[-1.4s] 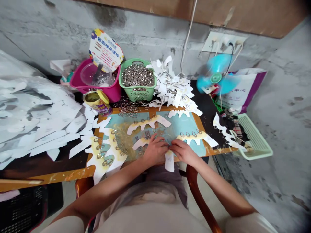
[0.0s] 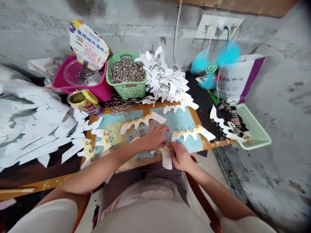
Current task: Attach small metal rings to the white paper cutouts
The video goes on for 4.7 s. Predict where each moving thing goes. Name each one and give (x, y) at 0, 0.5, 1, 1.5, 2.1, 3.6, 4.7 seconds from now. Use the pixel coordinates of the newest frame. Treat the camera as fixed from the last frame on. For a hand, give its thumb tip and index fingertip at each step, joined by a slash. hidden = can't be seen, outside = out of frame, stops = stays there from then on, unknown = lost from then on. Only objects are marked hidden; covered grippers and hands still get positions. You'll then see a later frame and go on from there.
left hand: (166, 143)/(165, 145) (160, 149)/(168, 146) (163, 144)/(169, 145) (158, 148)/(163, 149) (158, 150)/(164, 150) (158, 153)/(163, 145) (159, 149)/(162, 151)
right hand: (171, 153)/(168, 142) (170, 156)/(164, 149) (170, 155)/(165, 148) (167, 151)/(163, 146) (168, 152)/(164, 146) (167, 156)/(163, 149) (169, 150)/(167, 151)

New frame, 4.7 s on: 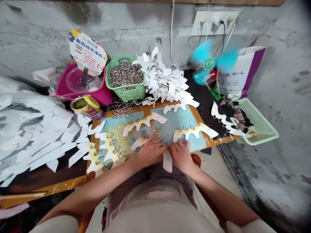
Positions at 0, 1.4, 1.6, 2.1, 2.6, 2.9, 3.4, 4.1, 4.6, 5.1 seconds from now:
white paper cutout with metal rings: (155, 144) (159, 148) (162, 154) (163, 153) (160, 146) (155, 143) (150, 141) (147, 140) (147, 150) (156, 151)
left hand: (162, 149)/(164, 151) (157, 146)/(157, 134) (162, 147)/(162, 145) (160, 146)/(159, 149) (142, 143)/(145, 150) (151, 143)/(151, 143) (153, 143)/(149, 148) (152, 145)/(148, 144) (156, 165)/(157, 160) (158, 147)/(161, 146)
right hand: (171, 150)/(170, 151) (167, 146)/(171, 144) (167, 147)/(172, 137) (177, 140)/(166, 137) (164, 145)/(165, 146) (164, 147)/(162, 145) (157, 137)/(155, 135) (156, 142)/(154, 144) (161, 144)/(161, 145) (164, 150)/(162, 151)

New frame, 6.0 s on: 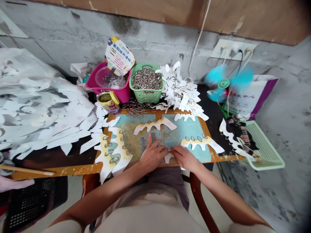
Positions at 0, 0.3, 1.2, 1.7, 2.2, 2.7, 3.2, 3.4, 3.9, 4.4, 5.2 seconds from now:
right hand: (175, 156)/(169, 154) (178, 160)/(169, 157) (176, 159)/(171, 150) (175, 162)/(167, 157) (174, 162)/(167, 156) (174, 163)/(167, 155) (175, 163)/(167, 155) (174, 162)/(168, 153) (174, 163)/(167, 155) (172, 159)/(166, 153) (173, 157)/(167, 149)

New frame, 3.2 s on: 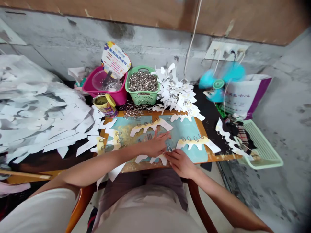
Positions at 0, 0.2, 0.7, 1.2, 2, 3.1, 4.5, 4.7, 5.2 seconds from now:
white paper cutout with metal rings: (158, 157) (159, 157) (160, 156) (161, 156) (161, 155) (160, 157) (161, 148) (157, 148) (157, 149)
left hand: (163, 151)/(161, 154) (163, 154)/(162, 154) (158, 152)/(167, 149) (159, 156)/(166, 153) (158, 157)/(165, 151) (161, 161)/(162, 160) (153, 163)/(151, 159) (159, 153)/(154, 161) (158, 152)/(151, 158)
right hand: (171, 163)/(163, 156) (170, 163)/(164, 154) (170, 163)/(163, 156) (168, 159)/(162, 154) (169, 157)/(163, 150) (168, 159)/(165, 158) (162, 146)/(167, 136) (160, 147)/(163, 135) (158, 152)/(164, 155)

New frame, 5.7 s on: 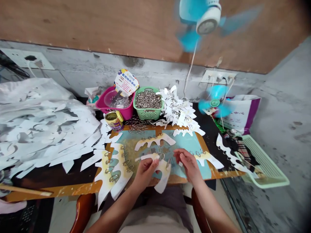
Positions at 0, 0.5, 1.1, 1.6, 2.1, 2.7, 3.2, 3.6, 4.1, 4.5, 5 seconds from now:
white paper cutout with metal rings: (160, 163) (156, 168) (159, 169) (160, 172) (159, 170) (156, 171) (158, 171) (160, 171) (155, 163) stops
left hand: (158, 160)/(152, 173) (156, 166)/(148, 177) (160, 167)/(150, 178) (159, 171)/(152, 181) (160, 170)/(151, 180) (157, 171)/(147, 181) (159, 170)/(149, 180) (164, 175)/(158, 180) (154, 166)/(154, 166) (152, 165)/(149, 161) (155, 167)/(151, 166)
right hand: (182, 155)/(175, 153) (219, 179)/(232, 173) (216, 168)/(239, 168) (214, 170)/(234, 167) (215, 174)/(234, 174) (221, 167)/(236, 172) unknown

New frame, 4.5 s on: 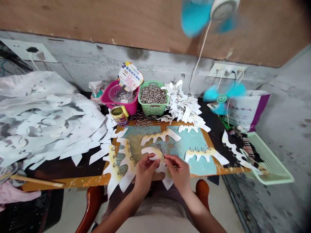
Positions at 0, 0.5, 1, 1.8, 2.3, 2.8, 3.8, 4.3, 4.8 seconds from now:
white paper cutout with metal rings: (160, 157) (160, 157) (160, 156) (160, 164) (165, 165) (165, 166) stops
left hand: (159, 160)/(155, 156) (162, 162)/(158, 161) (162, 162)/(158, 163) (159, 169)/(151, 158) (163, 163)/(169, 158) (165, 164)/(167, 167) (163, 165)/(169, 160) (166, 163)/(168, 165) (165, 163)/(174, 160)
right hand: (166, 159)/(164, 157) (166, 160)/(164, 157) (165, 162)/(164, 161) (168, 161)/(166, 164) (171, 165)/(167, 166) (171, 165)/(167, 165) (174, 175)/(168, 167) (175, 174)/(171, 165) (172, 176)/(166, 167)

